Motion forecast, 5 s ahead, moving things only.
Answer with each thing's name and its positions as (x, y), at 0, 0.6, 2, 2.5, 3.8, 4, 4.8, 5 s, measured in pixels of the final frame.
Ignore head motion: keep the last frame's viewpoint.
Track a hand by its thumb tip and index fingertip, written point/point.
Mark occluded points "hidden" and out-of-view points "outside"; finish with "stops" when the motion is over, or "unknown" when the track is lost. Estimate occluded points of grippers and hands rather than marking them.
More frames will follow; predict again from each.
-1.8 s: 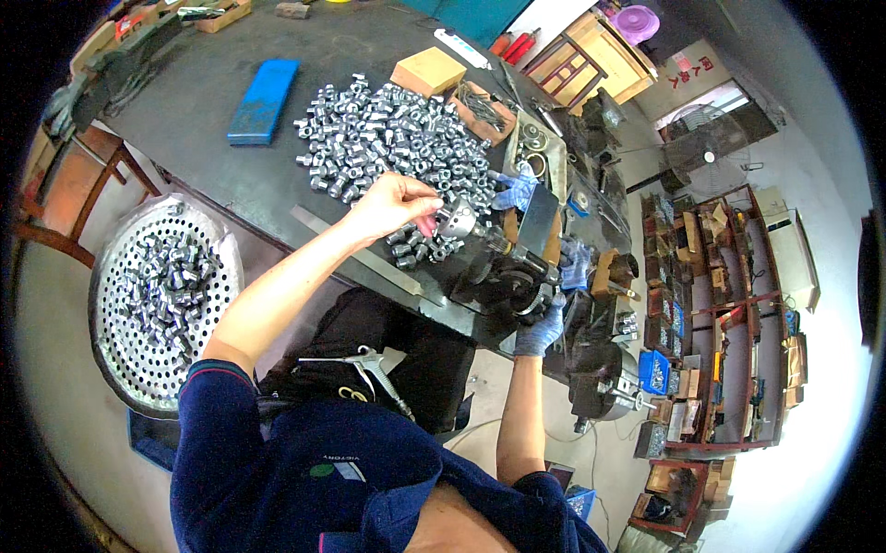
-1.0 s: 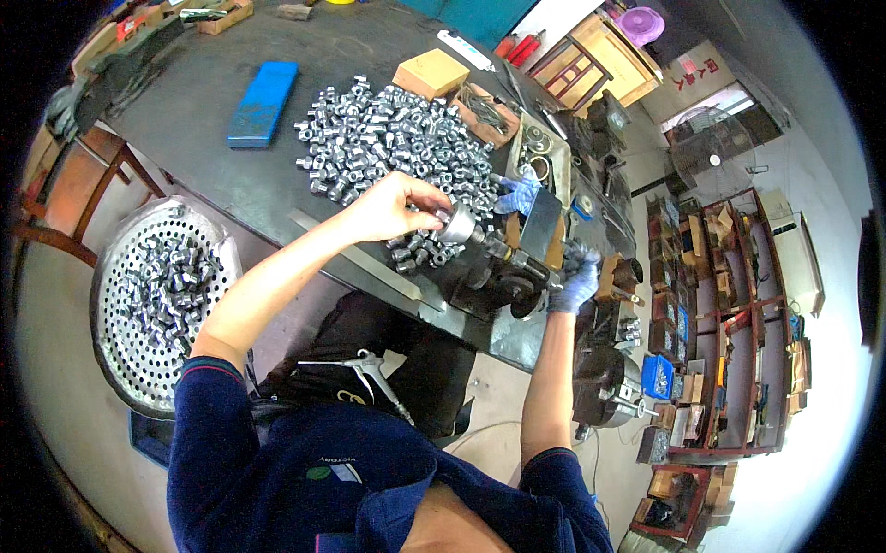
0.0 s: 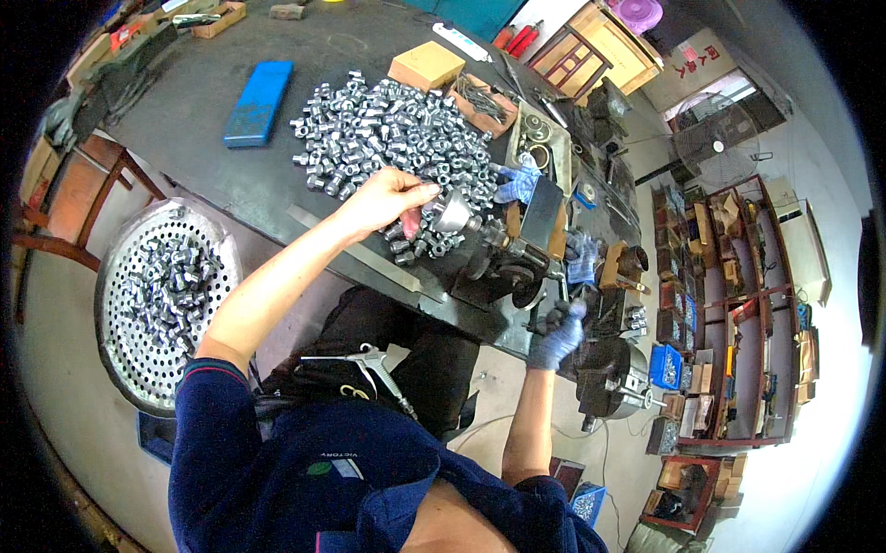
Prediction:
small steel fitting: (432, 203) (157, 273) hidden hidden hidden hidden hidden hidden
black crank handle of the hand tapping machine: (556, 318) (584, 306) (544, 307) (544, 313) (585, 299) (585, 256) (580, 254) (585, 302)
left hand: (437, 188)/(424, 215) (164, 266)/(159, 271) (434, 199)/(439, 196) (437, 199)/(435, 212) (431, 210)/(443, 198) (432, 212)/(445, 197) (441, 198)/(433, 215) (435, 192)/(421, 219)
right hand: (581, 302)/(565, 304) (617, 295)/(596, 291) (571, 291)/(554, 292) (574, 298)/(557, 301) (621, 283)/(597, 286) (609, 243)/(595, 244) (599, 239)/(589, 240) (617, 289)/(596, 287)

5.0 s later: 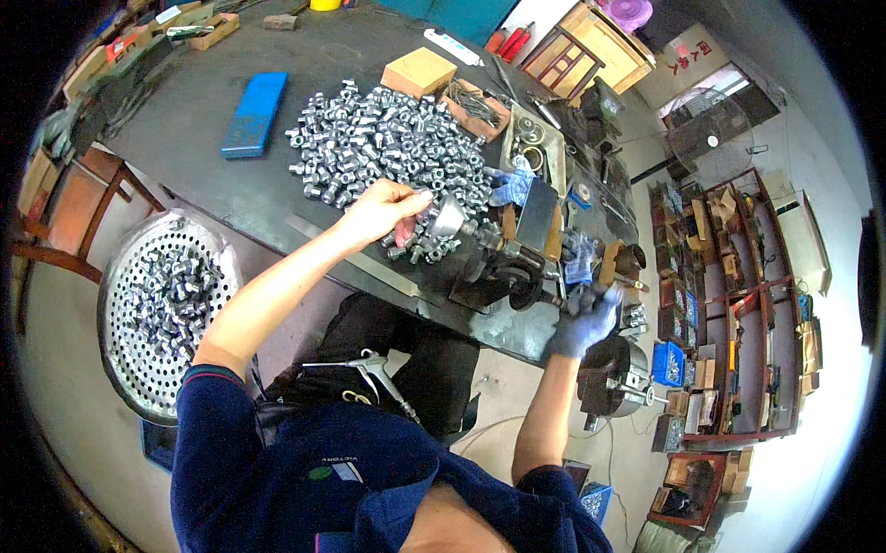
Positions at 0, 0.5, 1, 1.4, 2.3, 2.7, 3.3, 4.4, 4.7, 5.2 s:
small steel fitting: (429, 207) (334, 210) hidden hidden hidden hidden hidden hidden hidden hidden
small steel fitting: hidden hidden hidden (399, 241) (435, 209) (431, 208) (435, 210) (424, 208) (293, 219) hidden
black crank handle of the hand tapping machine: (583, 301) (582, 260) (540, 302) (543, 305) (553, 322) (573, 312) (549, 284) (556, 322) (568, 258) (543, 315)
left hand: (430, 197)/(417, 224) (320, 203)/(314, 226) (293, 253)/(291, 244) (387, 257)/(388, 245) (431, 213)/(437, 204) (426, 214)/(436, 202) (428, 221)/(439, 201) (423, 191)/(413, 217) (289, 201)/(279, 231) (337, 233)/(339, 225)
right hand: (615, 287)/(594, 286) (596, 243)/(587, 242) (566, 290)/(554, 287) (566, 290)/(554, 283) (581, 304)/(563, 309) (605, 296)/(584, 301) (567, 263)/(558, 258) (588, 304)/(568, 305) (583, 246)/(585, 241) (573, 300)/(556, 305)

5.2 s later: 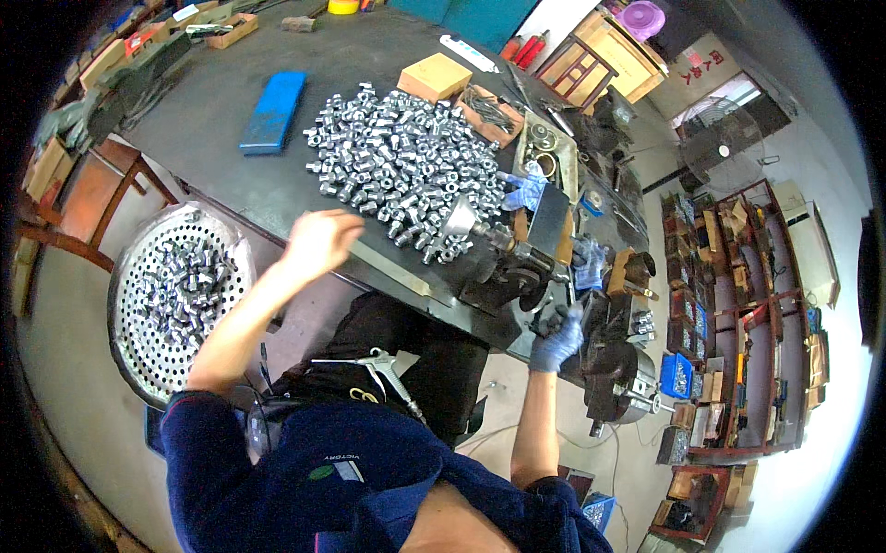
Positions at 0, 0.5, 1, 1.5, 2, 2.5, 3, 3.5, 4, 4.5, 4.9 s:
small steel fitting: hidden (402, 232) (444, 208) (446, 211) (447, 210) (451, 211) (432, 202) (191, 231) hidden hidden hidden
small steel fitting: hidden hidden hidden hidden hidden hidden hidden hidden (410, 237) (423, 205) (449, 212)
black crank handle of the hand tapping machine: (551, 319) (550, 317) (549, 316) (588, 309) (558, 293) (590, 262) (564, 284) (559, 329) (549, 309) stops
left hand: (351, 231)/(353, 224) (399, 245)/(393, 234) (441, 202)/(443, 201) (440, 219)/(449, 205) (447, 214)/(451, 204) (452, 202)/(452, 206) (421, 195)/(422, 200) (210, 242)/(205, 231) (405, 255)/(409, 239) (427, 217)/(427, 209) (444, 210)/(448, 201)
right hand: (581, 306)/(565, 310) (576, 302)/(559, 305) (579, 301)/(562, 306) (621, 293)/(601, 292) (572, 274)/(564, 267) (606, 248)/(594, 246) (581, 268)/(572, 261) (588, 313)/(570, 314) (573, 295)/(563, 288) (577, 299)/(562, 294) (580, 297)/(565, 298)

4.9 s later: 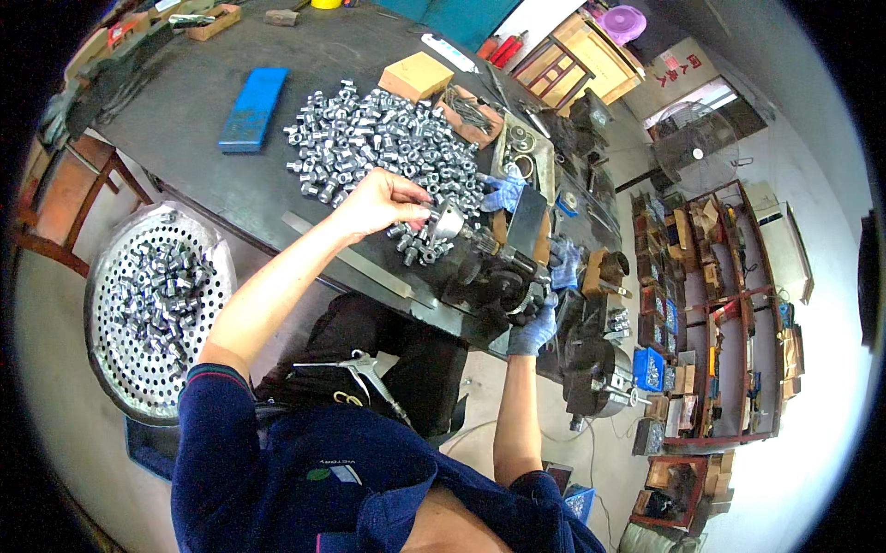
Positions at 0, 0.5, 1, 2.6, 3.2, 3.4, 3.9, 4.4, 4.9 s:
small steel fitting: (431, 214) (429, 214) (428, 214) (426, 213) (422, 212) (427, 212) (427, 215) (420, 213) (172, 232)
black crank handle of the hand tapping machine: (527, 311) (533, 299) (529, 316) (529, 316) (574, 271) (550, 261) (538, 279) (541, 327) (526, 292)
left hand: (426, 212)/(429, 203) (430, 203)/(425, 214) (430, 204)/(427, 214) (426, 207)/(424, 217) (424, 217)/(434, 206) (427, 219)/(436, 207) (434, 208)/(432, 216) (423, 192)/(411, 220) (181, 234)/(179, 257)
right hand: (556, 295)/(541, 296) (548, 281)/(537, 271) (556, 299)/(540, 300) (560, 299)/(542, 305) (602, 261)/(584, 263) (573, 248)/(562, 246) (553, 259)/(545, 257) (565, 309)/(553, 309) (398, 385)/(405, 380)

